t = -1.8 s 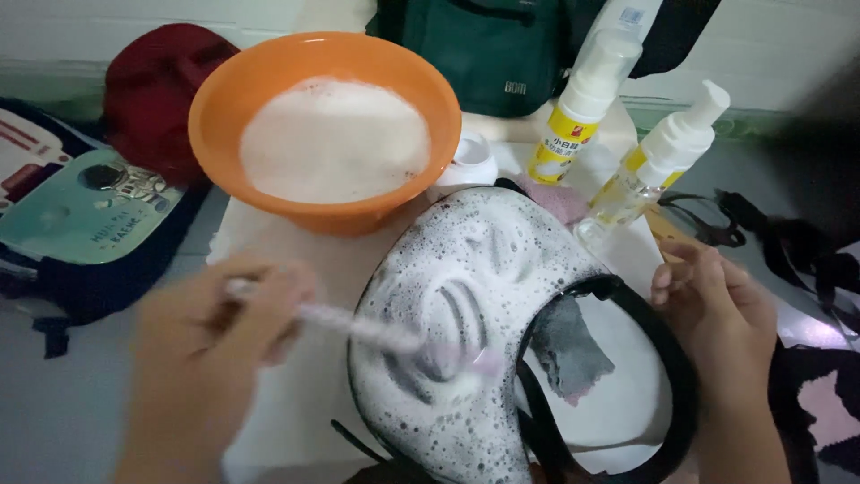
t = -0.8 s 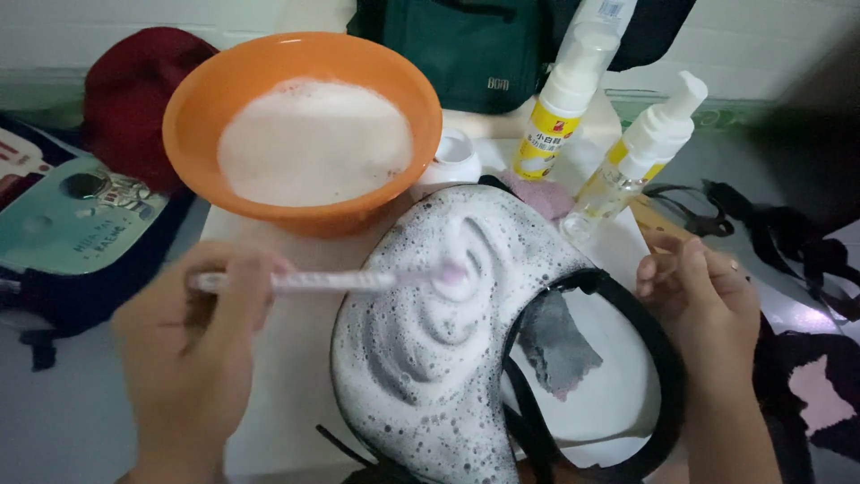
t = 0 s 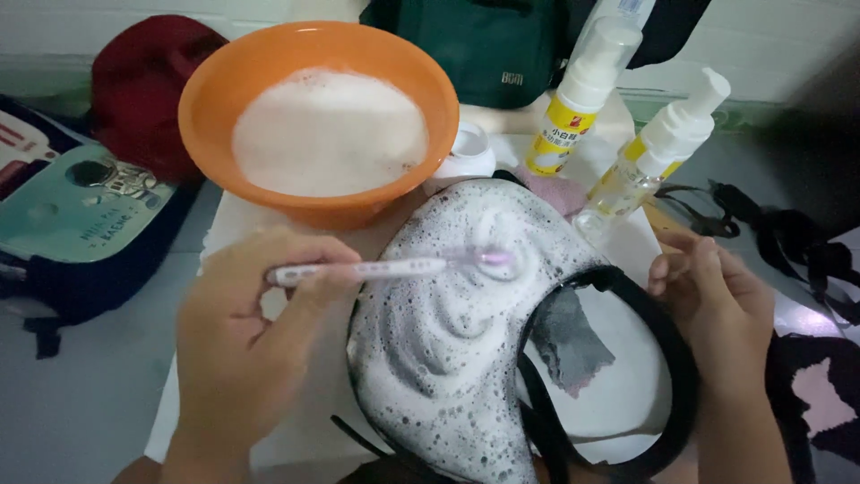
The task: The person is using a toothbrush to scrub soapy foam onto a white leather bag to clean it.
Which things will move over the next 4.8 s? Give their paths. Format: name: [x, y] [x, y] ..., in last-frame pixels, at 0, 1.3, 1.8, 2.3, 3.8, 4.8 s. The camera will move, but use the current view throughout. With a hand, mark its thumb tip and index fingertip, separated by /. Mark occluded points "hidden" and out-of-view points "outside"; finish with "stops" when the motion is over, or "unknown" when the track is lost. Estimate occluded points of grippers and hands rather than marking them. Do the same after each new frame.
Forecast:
white and purple toothbrush: [391, 269] [316, 320] [322, 304] [315, 289] [389, 381] [276, 334]
left hand: [349, 260]/[361, 264] [240, 268]/[262, 290] [252, 262]/[270, 283] [241, 254]/[256, 274] [326, 299]/[334, 342] [192, 257]/[219, 309]

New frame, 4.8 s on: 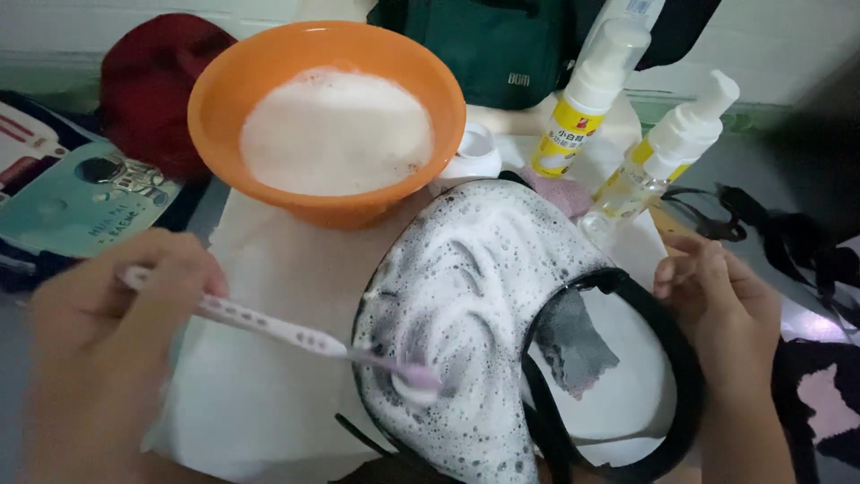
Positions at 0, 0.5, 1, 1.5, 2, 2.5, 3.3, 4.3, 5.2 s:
white and purple toothbrush: [282, 331] [343, 333] [362, 291] [301, 262] [290, 273] [360, 296] [325, 272] [449, 267] [517, 267]
left hand: [200, 253]/[227, 305] [266, 271]/[284, 290] [293, 249]/[306, 279] [213, 221]/[238, 243] [203, 217]/[240, 250] [289, 253]/[303, 272] [248, 242]/[271, 267] [396, 255]/[407, 259] [485, 273]/[478, 268]
right hand: [706, 240]/[667, 242] [711, 243]/[669, 243] [706, 240]/[667, 243] [708, 242]/[668, 243] [708, 245]/[669, 243] [710, 242]/[668, 243] [702, 246]/[665, 252] [705, 245]/[662, 246] [704, 243]/[665, 264]

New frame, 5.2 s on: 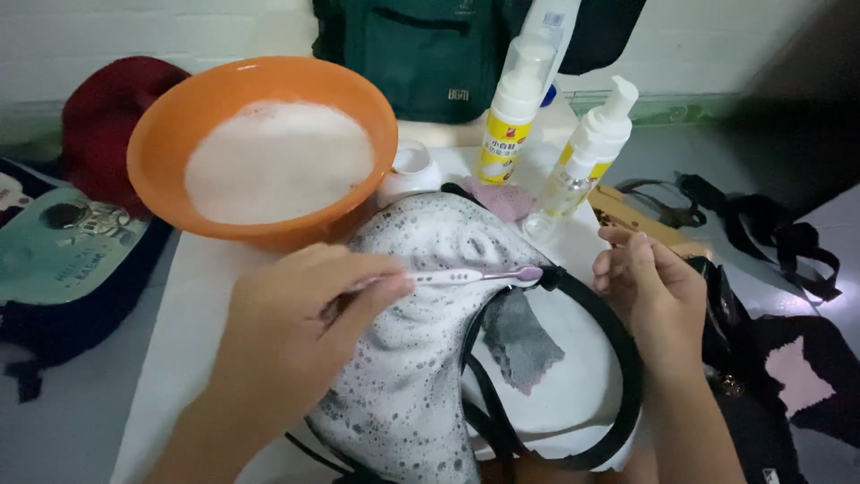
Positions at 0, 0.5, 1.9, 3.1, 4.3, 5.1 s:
white and purple toothbrush: [437, 277] [440, 232] [291, 269] [215, 293] [199, 335] [204, 351]
left hand: [404, 285]/[401, 281] [417, 236]/[402, 259] [244, 277]/[241, 273] [177, 294]/[200, 297] [134, 281]/[175, 316] [132, 299]/[174, 351]
right hand: [632, 235]/[601, 258] [634, 235]/[603, 254] [631, 237]/[602, 246] [633, 236]/[603, 265] [636, 235]/[609, 257] [635, 234]/[608, 241]

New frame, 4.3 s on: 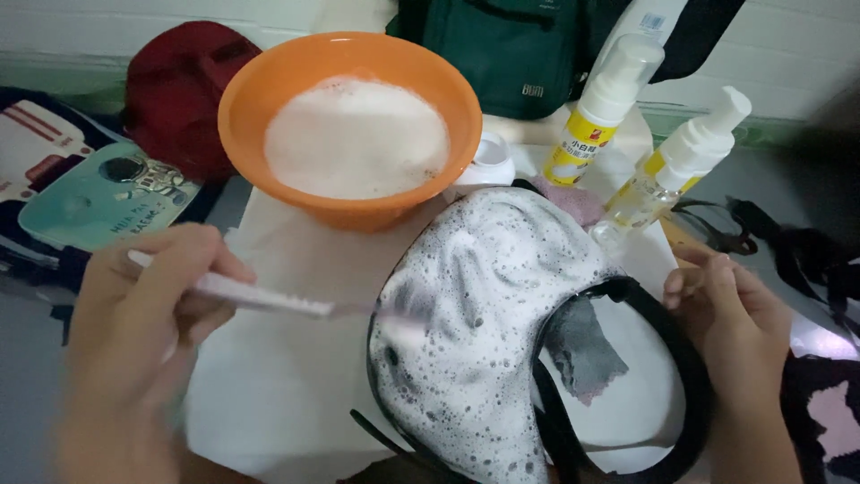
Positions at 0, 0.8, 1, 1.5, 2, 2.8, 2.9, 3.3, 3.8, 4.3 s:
white and purple toothbrush: [275, 300] [274, 317] [287, 331] [322, 303] [333, 312] [365, 332] [353, 302] [375, 311] [395, 297] [403, 301]
left hand: [222, 238]/[256, 278] [213, 257]/[246, 313] [248, 259]/[249, 339] [266, 260]/[302, 316] [283, 262]/[325, 310] [323, 274]/[354, 332] [304, 257]/[336, 311] [335, 256]/[371, 300] [355, 251]/[388, 290] [364, 263]/[396, 289]
right hand: [714, 254]/[678, 274] [714, 253]/[678, 257] [713, 254]/[678, 256] [711, 252]/[675, 257] [712, 253]/[672, 277] [711, 251]/[673, 260] [714, 251]/[673, 257] [712, 256]/[672, 281] [713, 253]/[676, 258] [712, 254]/[673, 282]

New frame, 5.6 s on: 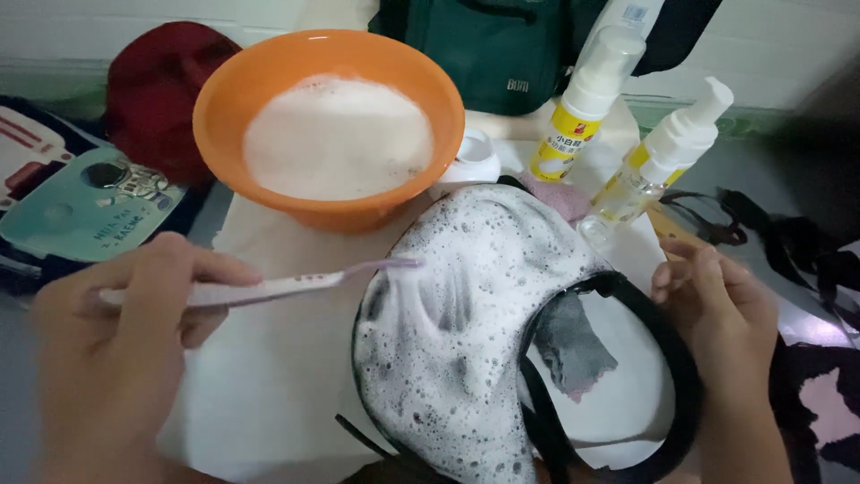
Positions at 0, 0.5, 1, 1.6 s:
white and purple toothbrush: [262, 289] [261, 295] [247, 298] [316, 364]
left hand: [207, 244]/[268, 312] [196, 235]/[246, 293] [247, 334]/[248, 349] [267, 309]/[298, 375]
right hand: [700, 248]/[663, 275] [703, 245]/[666, 251] [699, 249]/[663, 267] [700, 247]/[664, 280]

